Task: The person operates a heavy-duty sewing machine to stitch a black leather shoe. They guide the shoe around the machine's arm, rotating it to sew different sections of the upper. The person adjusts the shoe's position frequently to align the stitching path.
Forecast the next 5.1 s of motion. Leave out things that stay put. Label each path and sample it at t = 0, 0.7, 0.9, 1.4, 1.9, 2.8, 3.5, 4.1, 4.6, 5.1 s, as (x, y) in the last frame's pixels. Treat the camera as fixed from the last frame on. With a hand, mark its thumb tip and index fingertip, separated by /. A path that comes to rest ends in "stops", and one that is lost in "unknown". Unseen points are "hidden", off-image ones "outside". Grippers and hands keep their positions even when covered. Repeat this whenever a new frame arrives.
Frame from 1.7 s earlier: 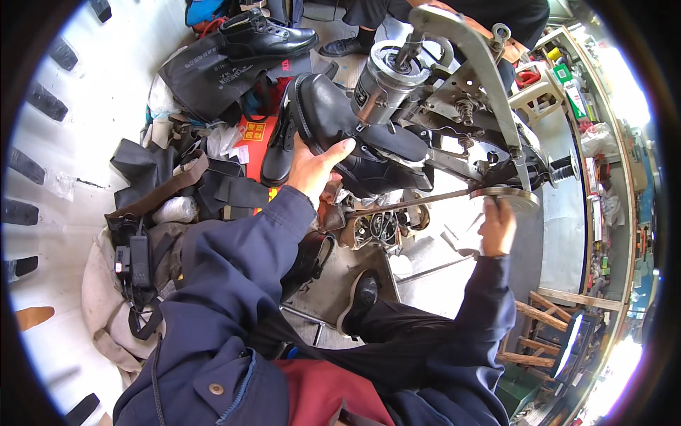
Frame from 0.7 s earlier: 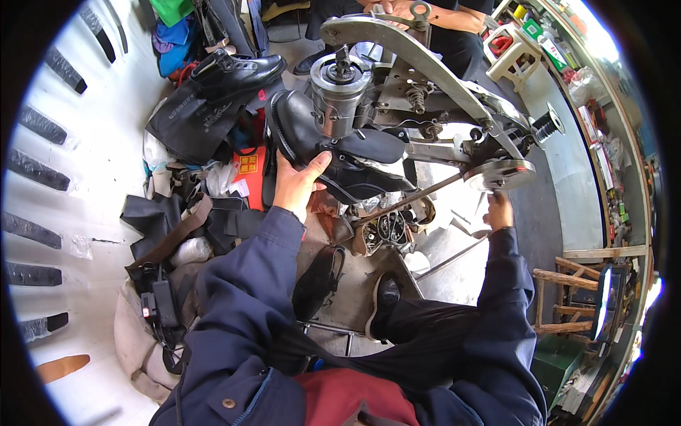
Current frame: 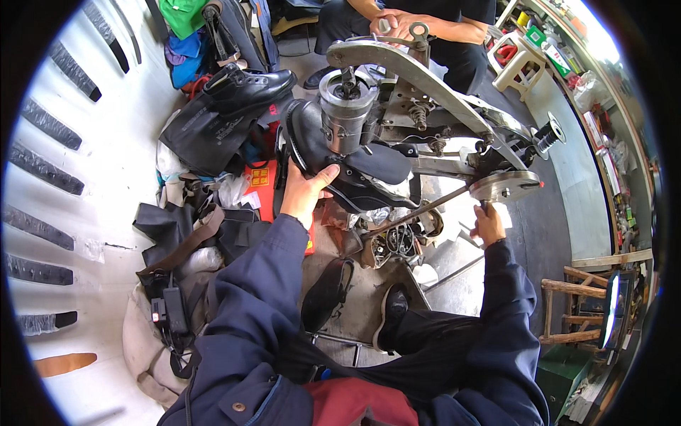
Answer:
left hand: (336, 165)/(315, 148) (336, 163)/(316, 144) (337, 164)/(314, 146) (337, 164)/(310, 141) (336, 167)/(307, 145) (334, 165)/(311, 147) (334, 167)/(322, 148) (353, 172)/(327, 154) (349, 165)/(300, 147) (349, 168)/(301, 145)
right hand: (479, 205)/(479, 206) (496, 205)/(497, 203) (471, 207)/(475, 204) (474, 202)/(482, 205) (383, 191)/(382, 169) (406, 191)/(386, 170) (397, 191)/(384, 179) (394, 196)/(380, 183) (392, 197)/(379, 186) (389, 201)/(377, 189)

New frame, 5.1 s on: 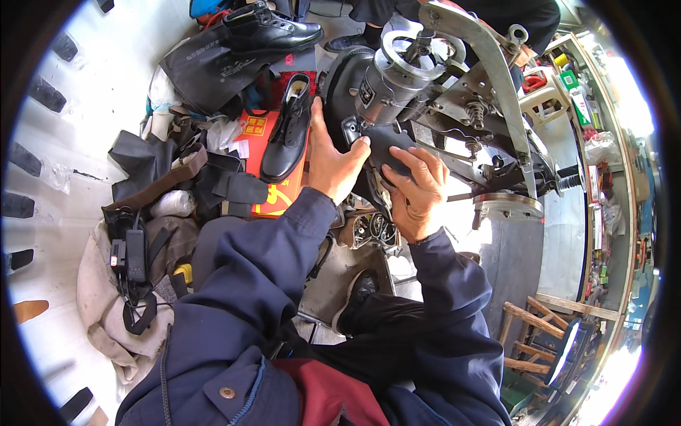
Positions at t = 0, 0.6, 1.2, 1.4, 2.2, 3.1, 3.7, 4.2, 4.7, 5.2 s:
right hand: (397, 186)/(389, 170) (391, 146)/(405, 133) (395, 122)/(403, 138) (432, 171)/(438, 167) (521, 210)/(520, 212) (486, 220)/(486, 221) (497, 220)/(498, 224) (428, 192)/(404, 201) (417, 175)/(375, 189) (378, 162)/(374, 165)

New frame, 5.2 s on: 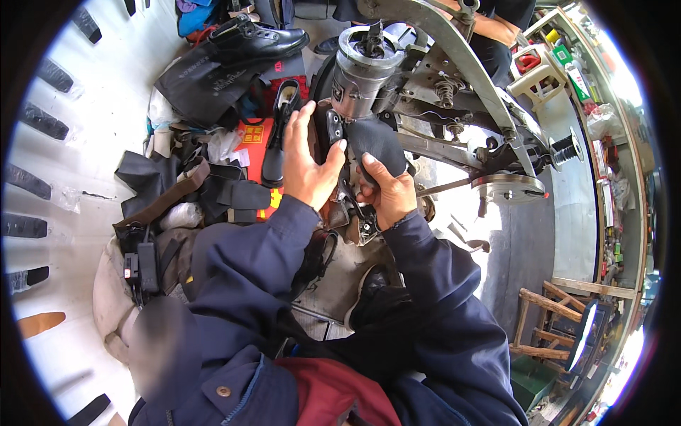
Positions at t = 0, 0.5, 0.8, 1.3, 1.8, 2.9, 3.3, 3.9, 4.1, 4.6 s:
left hand: (342, 145)/(318, 109) (347, 190)/(352, 189) (343, 161)/(357, 175) (360, 141)/(367, 161) (369, 150)/(373, 163) (360, 150)/(365, 162) stops
right hand: (368, 156)/(365, 160) (363, 155)/(362, 158) (364, 154)/(361, 164) (375, 162)/(370, 165) (428, 160)/(435, 139) (401, 177)/(414, 145) (477, 206)/(482, 212) (536, 199)/(530, 210) (501, 207)/(498, 213) (518, 204)/(514, 212)

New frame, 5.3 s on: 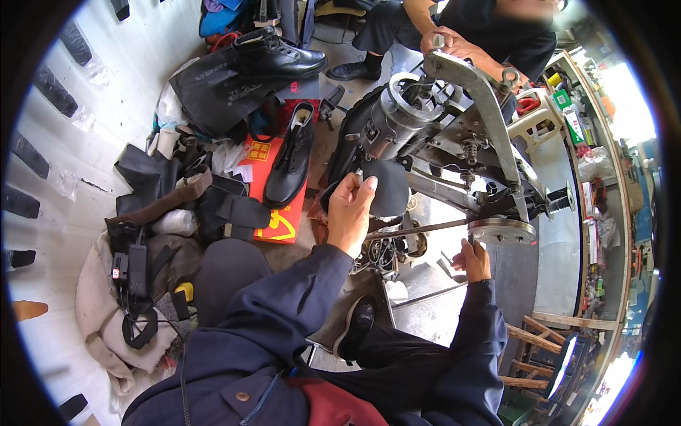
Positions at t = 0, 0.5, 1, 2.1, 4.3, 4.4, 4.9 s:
right hand: (470, 241)/(466, 246) (475, 243)/(471, 249) (478, 244)/(474, 249) (481, 245)/(477, 252) (521, 244)/(512, 251) (486, 245)/(480, 252) (513, 245)/(506, 253)

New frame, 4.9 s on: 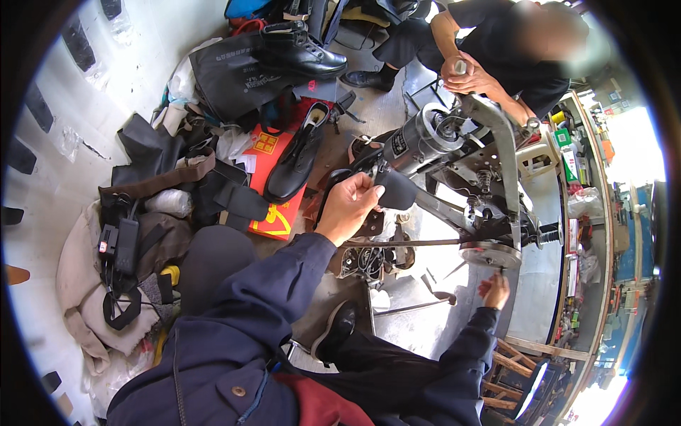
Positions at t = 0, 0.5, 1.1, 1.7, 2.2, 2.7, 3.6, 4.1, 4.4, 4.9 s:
left hand: (380, 188)/(377, 195) (380, 187)/(375, 193) (380, 186)/(375, 191) (379, 183)/(376, 188) (379, 183)/(375, 187) (381, 183)/(376, 186) (384, 187)/(382, 187) (355, 123)/(365, 122) (371, 136)/(381, 135) (382, 153)/(396, 150)
right hand: (498, 269)/(490, 275) (508, 268)/(498, 273) (512, 269)/(502, 274) (507, 270)/(497, 276) (499, 264)/(489, 269) (456, 264)/(448, 274) (393, 182)/(385, 205) (392, 180)/(385, 197) (396, 180)/(391, 195) (396, 176)/(409, 169)

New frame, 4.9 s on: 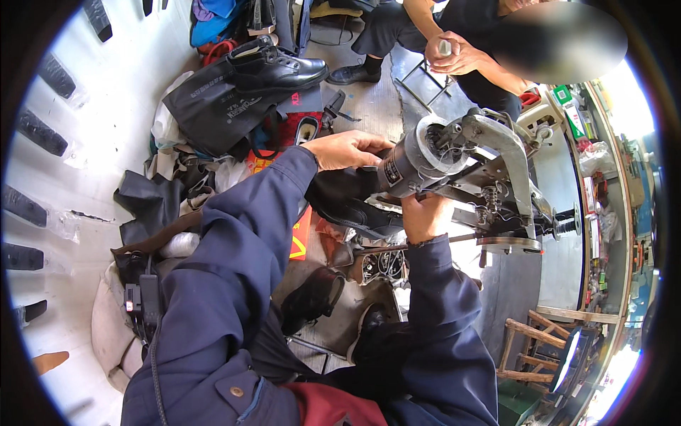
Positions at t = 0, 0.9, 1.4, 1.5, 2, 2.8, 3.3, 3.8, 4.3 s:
black leather shoe: (356, 197) (345, 221) (350, 223) (352, 219) (358, 218) (361, 220) (350, 216) (348, 213) (358, 218)
left hand: (380, 165)/(395, 156) (346, 176)/(350, 162) (359, 173)/(364, 165) (365, 171)/(368, 164) (374, 172)/(373, 166) (374, 170)/(375, 166) (370, 168)/(368, 159) (369, 169)/(376, 158) (373, 169)/(375, 162)
right hand: (399, 184)/(411, 174) (403, 188)/(396, 178) (406, 198)/(404, 185) (408, 196)/(411, 186) (421, 200)/(419, 192) (421, 209)/(432, 187) (414, 183)/(419, 178) (417, 185)/(421, 177) (483, 249)/(483, 255)

